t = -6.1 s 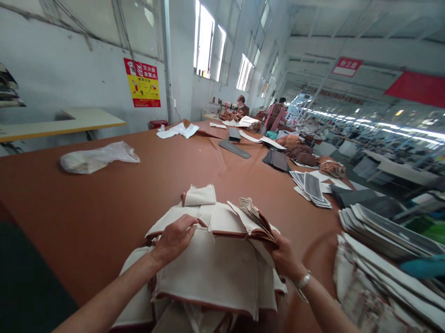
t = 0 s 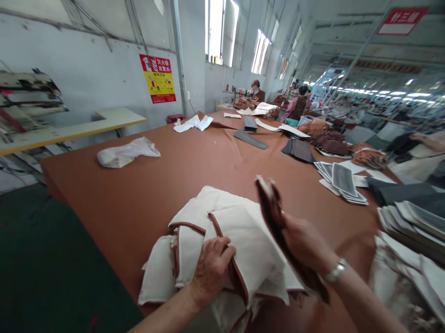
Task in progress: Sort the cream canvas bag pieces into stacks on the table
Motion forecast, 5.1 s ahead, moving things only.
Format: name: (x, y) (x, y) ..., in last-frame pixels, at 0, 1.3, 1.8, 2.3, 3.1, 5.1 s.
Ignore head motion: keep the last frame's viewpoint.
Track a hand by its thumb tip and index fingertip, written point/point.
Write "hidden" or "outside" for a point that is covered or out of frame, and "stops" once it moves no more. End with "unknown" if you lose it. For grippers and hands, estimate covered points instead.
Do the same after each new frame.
bundle of cream canvas pieces with brown edges: hidden (250, 233) (271, 227) (295, 245) (404, 312) outside
cream canvas piece with brown backing: hidden hidden (223, 201) (237, 199) (277, 214) hidden
left hand: (227, 255)/(235, 250) (225, 268)/(230, 270) (217, 231)/(222, 233) (229, 204)/(232, 206) (282, 196)/(279, 202) (238, 313)/(259, 283)

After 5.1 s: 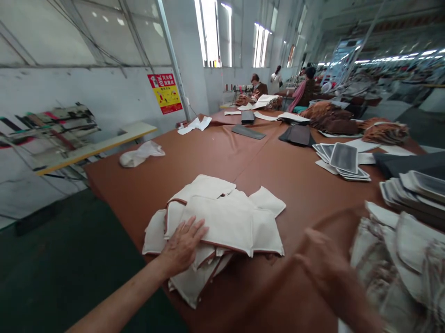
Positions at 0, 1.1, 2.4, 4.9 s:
small bunch of cream canvas pieces: (221, 223) (242, 222) hidden outside
left hand: (191, 249)/(209, 231) (219, 243)/(219, 241) (198, 185)/(198, 180) unknown
right hand: (308, 264)/(310, 237) (260, 253)/(247, 228) unknown

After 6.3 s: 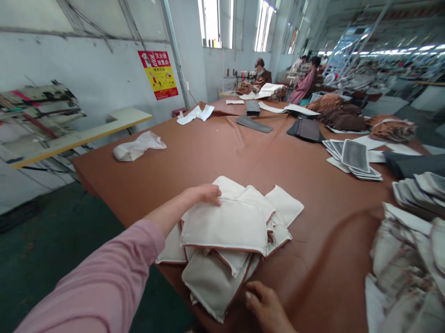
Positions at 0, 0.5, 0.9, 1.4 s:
cream canvas panel with brown trim: (225, 225) (245, 228) (269, 215) hidden
bunch of cream canvas panels with brown trim: hidden (195, 235) (195, 235) (206, 223)
left hand: (220, 205)/(214, 201) (244, 202)/(249, 196) (236, 195)/(228, 197) (187, 209)/(187, 210)
right hand: (247, 293)/(243, 291) (243, 215)/(246, 198) (267, 199)/(267, 195) (215, 211)/(221, 207)

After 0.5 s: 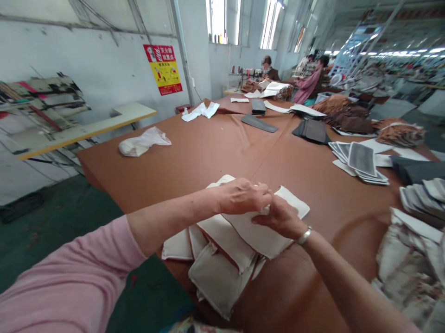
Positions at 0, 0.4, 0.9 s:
cream canvas panel with brown trim: (259, 228) (286, 217) hidden
bunch of cream canvas panels with brown trim: (226, 239) (226, 239) (218, 222)
left hand: (259, 203)/(263, 197) (254, 195)/(245, 197) (198, 207)/(197, 208)
right hand: (257, 216)/(259, 199) (283, 201)/(283, 196) (224, 209)/(230, 206)

